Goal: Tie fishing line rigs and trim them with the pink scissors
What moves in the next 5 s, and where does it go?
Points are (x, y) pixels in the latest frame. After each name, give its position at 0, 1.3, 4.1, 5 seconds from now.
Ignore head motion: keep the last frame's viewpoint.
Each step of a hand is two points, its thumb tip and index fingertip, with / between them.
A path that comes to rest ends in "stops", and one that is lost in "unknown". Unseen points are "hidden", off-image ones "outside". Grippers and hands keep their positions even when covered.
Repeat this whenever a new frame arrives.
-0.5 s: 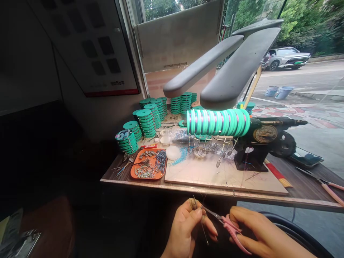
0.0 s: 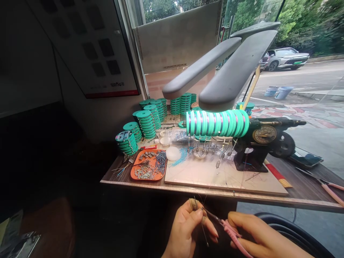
pink scissors: (226, 227) (303, 179) (296, 179) (296, 179)
thin fishing line rig: (200, 219) (201, 203) hidden hidden
left hand: (203, 207)/(204, 212) (208, 206)/(204, 195) (171, 185)/(172, 191) (184, 171)/(184, 174)
right hand: (230, 237)/(241, 243) (277, 177)/(275, 180) (187, 210)/(191, 214) (214, 194)/(213, 202)

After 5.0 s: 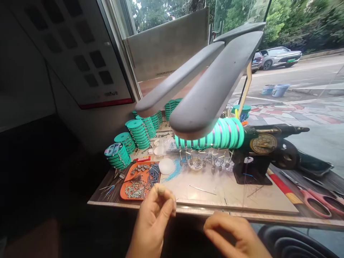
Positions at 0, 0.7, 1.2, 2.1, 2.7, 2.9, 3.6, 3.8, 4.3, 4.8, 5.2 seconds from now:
thin fishing line rig: hidden hidden (202, 213) (199, 234) (198, 232) (198, 232) (199, 233) (198, 233) (200, 232) (197, 232) (190, 226)
left hand: (175, 197)/(175, 201) (196, 226)/(193, 225) unknown
right hand: (213, 224)/(212, 233) (218, 186)/(215, 197) (209, 220)/(201, 217) (202, 231)/(205, 242) (199, 230)/(200, 238) (199, 230)/(201, 239) (199, 230)/(201, 240) (200, 231)/(201, 242) (215, 205)/(212, 212) (214, 198)/(210, 199) (203, 228)/(201, 238)

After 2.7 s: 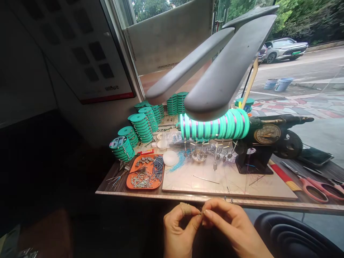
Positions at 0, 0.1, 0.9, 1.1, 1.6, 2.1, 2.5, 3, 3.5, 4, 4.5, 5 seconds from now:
thin fishing line rig: (202, 214) (202, 213) (202, 214) (202, 215) (203, 214) (201, 214) (195, 208) (203, 215) (203, 217) stops
left hand: (203, 214)/(203, 218) (204, 214)/(204, 218) (203, 214)/(204, 220) (202, 215)/(204, 220) (198, 214)/(200, 220) (200, 213)/(197, 218) (195, 207)/(193, 210) (199, 216)/(201, 218) (198, 218)/(201, 220) stops
right hand: (203, 211)/(204, 218) (203, 211)/(205, 219) (203, 211)/(204, 221) (203, 212)/(205, 222) (218, 189)/(214, 196) (217, 183)/(213, 185) (207, 209)/(205, 218) (211, 218)/(207, 225) (212, 216)/(209, 227) (212, 215)/(211, 231) (209, 212)/(209, 229) (207, 212)/(202, 215)

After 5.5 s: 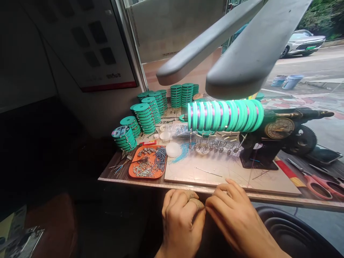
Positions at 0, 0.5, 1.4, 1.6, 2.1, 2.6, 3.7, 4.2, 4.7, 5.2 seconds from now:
thin fishing line rig: (205, 207) (200, 206) (200, 207) (199, 205) (200, 206) (195, 206) (196, 205) (196, 203) (187, 189) (183, 185)
left hand: (200, 206)/(206, 210) (192, 207)/(194, 210) (193, 208)/(196, 211) (191, 207)/(194, 210) (193, 205)/(196, 208) (154, 174)/(157, 176) (189, 201)/(180, 193) (194, 203)/(183, 193) (183, 201)/(182, 186) (176, 208)/(178, 182)
right hand: (213, 202)/(208, 212) (210, 205)/(207, 208) (209, 205)/(208, 214) (210, 203)/(207, 213) (208, 204)/(207, 212) (207, 208)/(205, 214) (207, 209)/(207, 215) (204, 202)/(204, 211) (193, 186)/(193, 193) (189, 180)/(190, 188)

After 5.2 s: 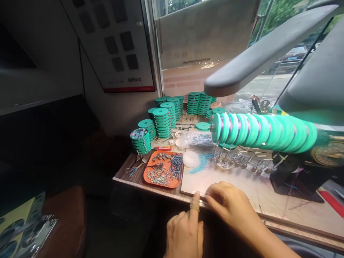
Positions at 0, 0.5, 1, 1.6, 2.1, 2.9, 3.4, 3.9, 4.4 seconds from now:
thin fishing line rig: (203, 199) (203, 198) hidden hidden (238, 207) (241, 212) (244, 214) (244, 214) (240, 212)
left hand: (193, 222)/(197, 194) (190, 221)/(197, 194) (186, 217)/(196, 192) (189, 213)/(196, 190) (240, 206)/(235, 204) (244, 210)/(236, 210) (250, 215)/(230, 192) (249, 216)/(248, 225) (243, 213)/(243, 220)
right hand: (210, 195)/(210, 203) (209, 194)/(210, 203) (252, 201)/(259, 217) (254, 202)/(258, 216) (243, 207)/(243, 221) (247, 209)/(246, 221) (242, 210)/(251, 227) (247, 208)/(250, 223) (258, 209)/(253, 212)

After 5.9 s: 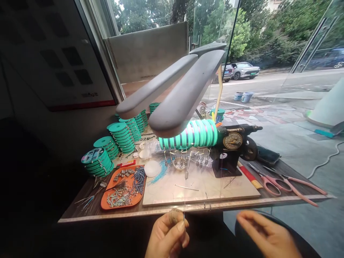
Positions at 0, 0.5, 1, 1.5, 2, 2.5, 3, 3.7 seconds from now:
thin fishing line rig: (184, 216) (209, 223) (192, 218) (200, 217) (196, 217) (211, 224) (196, 218) (204, 218)
left hand: (187, 222)/(186, 222) (211, 231)/(209, 234) (197, 221)/(194, 225) (202, 220)/(201, 230) (199, 219)/(203, 224) (215, 230)/(210, 236) (201, 214)/(202, 223) (202, 220)/(207, 228)

